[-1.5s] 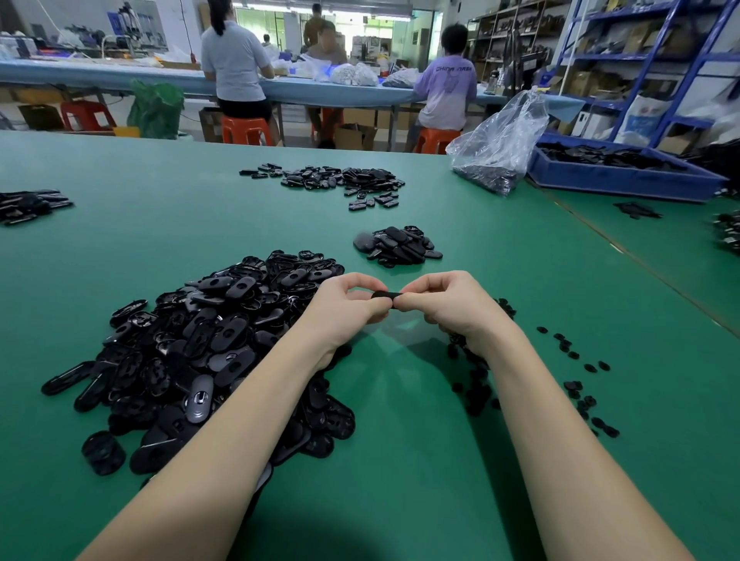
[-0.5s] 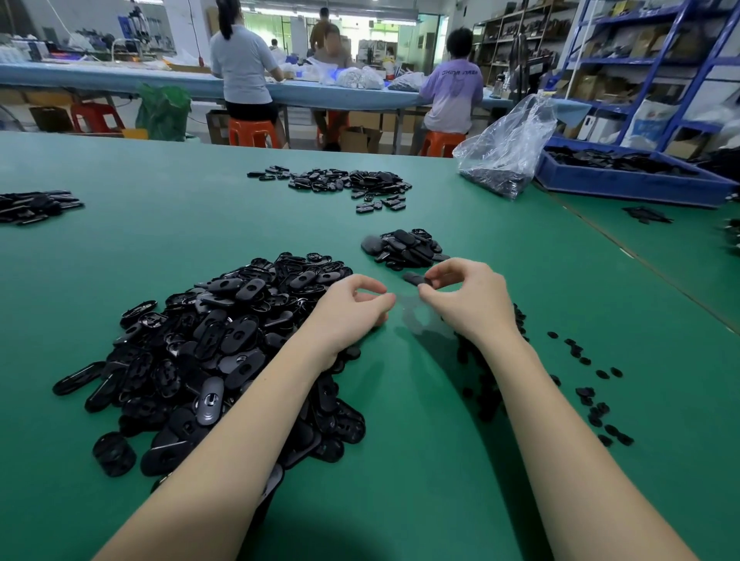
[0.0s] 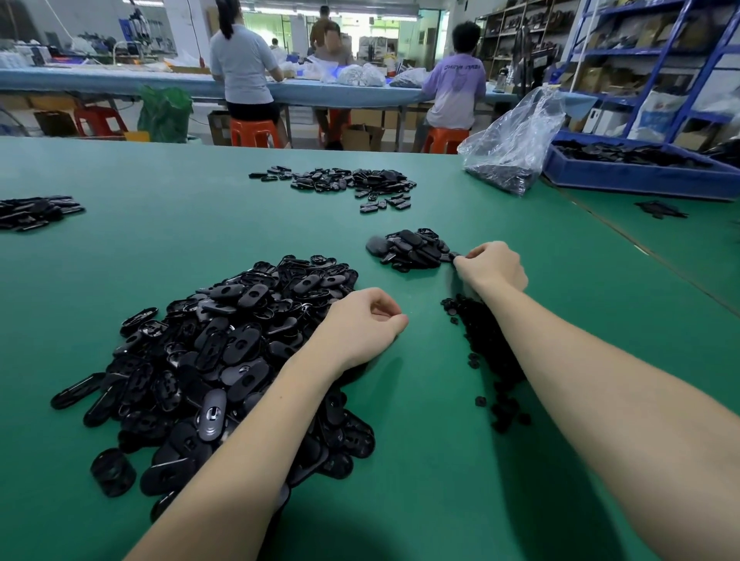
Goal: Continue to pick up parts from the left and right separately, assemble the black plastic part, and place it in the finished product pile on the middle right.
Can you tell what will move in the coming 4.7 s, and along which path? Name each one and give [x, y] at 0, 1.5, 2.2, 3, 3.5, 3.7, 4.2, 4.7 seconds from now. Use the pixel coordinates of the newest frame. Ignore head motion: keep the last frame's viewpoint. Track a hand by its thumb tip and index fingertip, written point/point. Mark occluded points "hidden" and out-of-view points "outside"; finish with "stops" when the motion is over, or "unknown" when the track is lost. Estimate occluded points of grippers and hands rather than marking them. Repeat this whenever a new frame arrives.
black oval plastic part: hidden [408, 316] [409, 311] [411, 310] [411, 302] [413, 298] stops
left hand: [404, 315]/[400, 314] [393, 300]/[403, 301] [398, 315]/[404, 304] [401, 322]/[411, 303] [410, 316]/[415, 293] [413, 312]/[416, 289] [415, 311]/[418, 286] [404, 305]/[411, 292]
right hand: [459, 260]/[465, 260] [418, 324]/[412, 312] [462, 372]/[456, 349] [428, 311]/[417, 309] [416, 301]/[428, 298] [417, 300]/[429, 293] [418, 296]/[432, 293] [411, 299]/[416, 298]

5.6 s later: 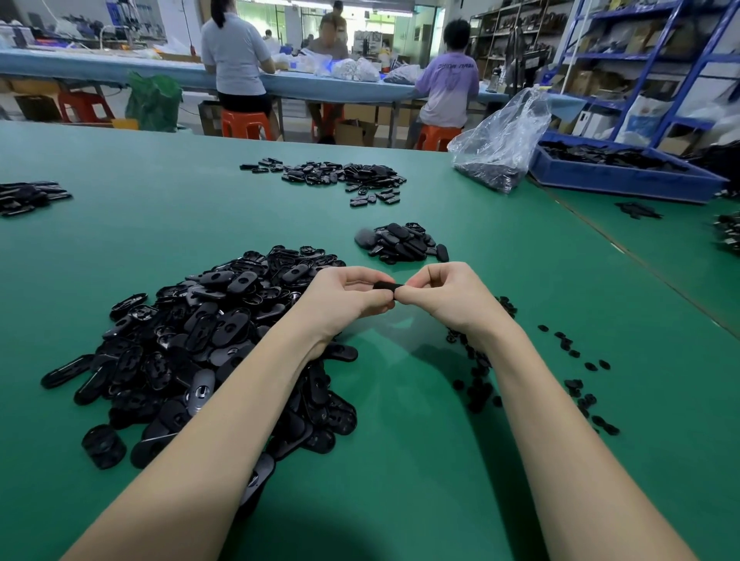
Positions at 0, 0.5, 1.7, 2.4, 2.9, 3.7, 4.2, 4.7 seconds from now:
black oval plastic part: [387, 287] [386, 283] [444, 252] stops
black oval plastic part: [340, 352] [340, 352] [340, 352] [349, 349] [394, 310] [398, 295] stops
left hand: [390, 299]/[392, 288] [383, 292]/[379, 278] [368, 285]/[392, 292] [360, 350]/[356, 337] [399, 295]/[399, 294] [388, 292]/[392, 284] [393, 294]/[393, 281] [397, 293]/[396, 280]
right hand: [395, 294]/[408, 295] [394, 290]/[396, 278] [415, 280]/[415, 285] [422, 295]/[421, 304] [450, 339]/[438, 329] [414, 297]/[414, 295] [410, 287]/[410, 287] [403, 287]/[404, 284]

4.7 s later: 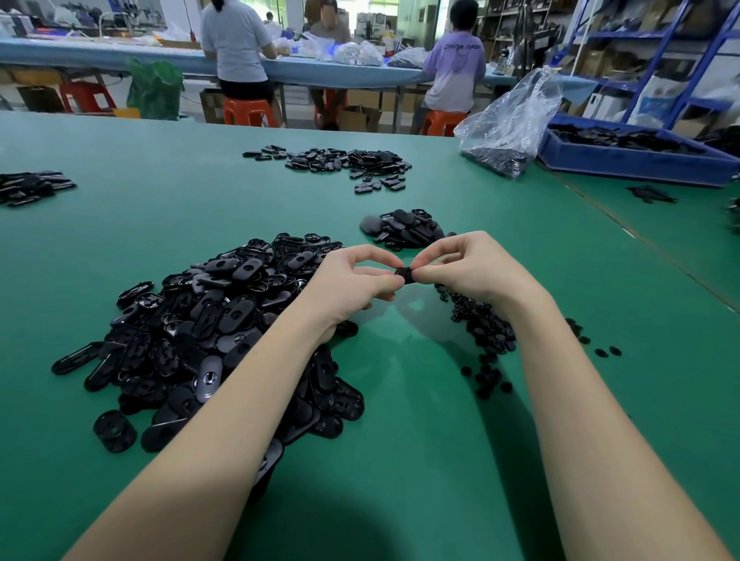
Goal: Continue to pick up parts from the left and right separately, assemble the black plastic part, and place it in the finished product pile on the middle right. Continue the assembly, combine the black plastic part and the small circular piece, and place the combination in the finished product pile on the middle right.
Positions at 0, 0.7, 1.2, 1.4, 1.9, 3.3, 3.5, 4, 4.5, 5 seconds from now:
black oval plastic part: [405, 275] [405, 281] [398, 273] [394, 272] [390, 276] [433, 234] [424, 252] stops
black oval plastic part: [345, 330] [345, 330] [345, 330] [345, 330] [345, 330] [345, 330] [345, 330] [345, 330] [353, 323] [389, 277]
left hand: [403, 279]/[403, 266] [396, 287]/[403, 276] [394, 289]/[397, 275] [395, 288]/[396, 275] [391, 290]/[391, 278] [384, 276]/[392, 280] [360, 273]/[385, 277] [368, 290]/[370, 292] [356, 327]/[360, 317] [379, 286]/[386, 270]
right hand: [410, 273]/[411, 270] [406, 282]/[415, 282] [402, 283]/[411, 281] [401, 281]/[412, 282] [397, 284]/[411, 287] [434, 236]/[445, 231] [436, 233]/[440, 234] [395, 305]/[397, 308] [402, 301]/[406, 307] [456, 290]/[451, 295]

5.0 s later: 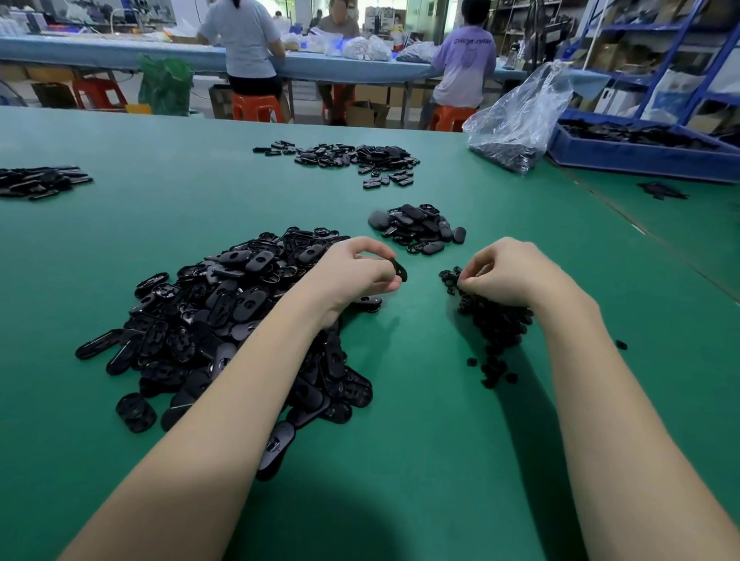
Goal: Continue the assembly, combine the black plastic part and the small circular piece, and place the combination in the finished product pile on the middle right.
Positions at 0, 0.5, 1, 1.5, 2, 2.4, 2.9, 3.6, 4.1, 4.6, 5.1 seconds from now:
black oval plastic part: [398, 270] [405, 272] [405, 271] [409, 275] [406, 263] [407, 265] [407, 263] [401, 261] [398, 265] [432, 247] [421, 241]
left hand: [387, 278]/[394, 263] [389, 285]/[392, 269] [393, 284]/[402, 261] [403, 257]/[404, 262] [396, 265]/[396, 257] [400, 265]/[399, 258] [397, 264]/[404, 254] [403, 273]/[401, 259] [402, 272]/[398, 262] [383, 263]/[382, 256] [379, 257]/[382, 257]
right hand: [463, 283]/[458, 288] [462, 304]/[455, 304] [416, 273]/[413, 271] [410, 269]/[413, 270] [414, 264]/[415, 262] [411, 264]/[416, 266] [407, 254]/[420, 261] [409, 266]/[417, 271] [405, 272]/[420, 277] [435, 243]/[442, 242] [427, 233]/[432, 234]

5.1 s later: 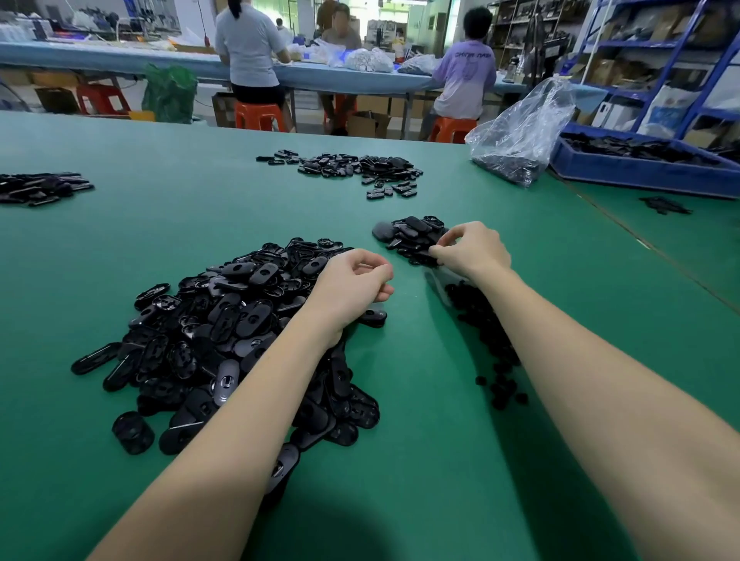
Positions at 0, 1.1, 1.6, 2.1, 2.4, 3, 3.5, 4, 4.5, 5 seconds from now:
black oval plastic part: [371, 317] [390, 299] [406, 298] [366, 319] [360, 320] stops
black oval plastic part: hidden hidden hidden hidden hidden [410, 286] [414, 284] [414, 281] [417, 281] [411, 270]
left hand: [385, 271]/[389, 271] [391, 298]/[399, 289] [404, 286]/[404, 283] [372, 299]/[375, 300] [361, 294]/[367, 295] [396, 288]/[407, 276] [400, 283]/[409, 273] [402, 283]/[410, 271] [407, 284]/[417, 270] [403, 278]/[409, 265]
right hand: [432, 246]/[437, 247] [456, 292]/[455, 298] [460, 316]/[461, 313] [451, 318]/[456, 317] [448, 319]/[455, 317] [433, 290]/[435, 288] [427, 275]/[428, 271] [427, 282]/[424, 278] [418, 279]/[427, 269] [413, 269]/[423, 273]

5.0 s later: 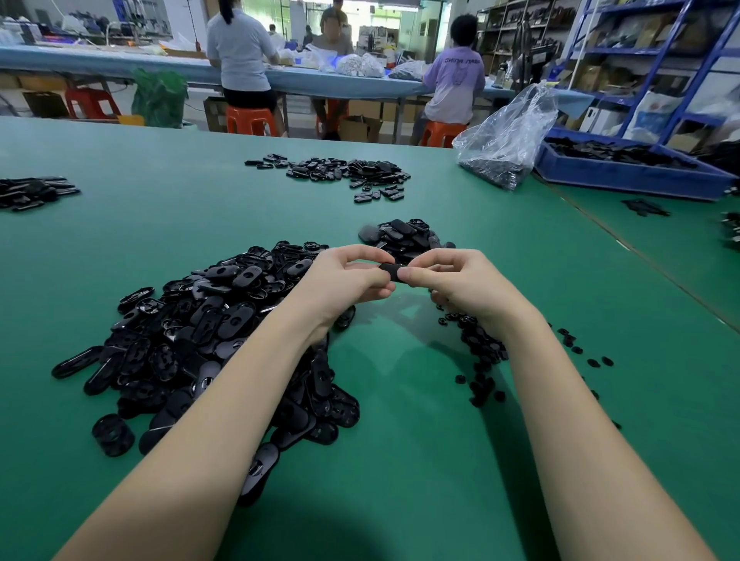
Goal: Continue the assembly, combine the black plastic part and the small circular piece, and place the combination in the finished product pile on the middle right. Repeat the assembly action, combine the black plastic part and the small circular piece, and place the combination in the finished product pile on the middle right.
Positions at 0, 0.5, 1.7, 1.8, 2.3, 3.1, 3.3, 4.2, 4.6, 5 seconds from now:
black oval plastic part: [392, 272] [386, 273] [431, 268] [429, 266] [420, 247] hidden hidden hidden hidden hidden
black oval plastic part: hidden hidden [324, 309] [324, 309] [324, 309] [324, 309] [341, 312] [389, 299] [382, 295] [388, 286]
left hand: [385, 280]/[391, 266] [388, 281]/[386, 269] [402, 297]/[412, 300] [411, 311]/[414, 314] [409, 315]/[411, 313] [359, 297]/[354, 282] [347, 327]/[353, 295] [398, 312]/[397, 287] [387, 309]/[385, 279] [391, 300]/[389, 272]
right hand: [394, 271]/[404, 275] [395, 280]/[404, 280] [438, 274]/[441, 270] [436, 266]/[439, 264] [422, 248]/[425, 243] [412, 284]/[410, 289] [409, 293]/[407, 297] [444, 320]/[439, 314] [446, 316]/[436, 310] [435, 306]/[428, 304]

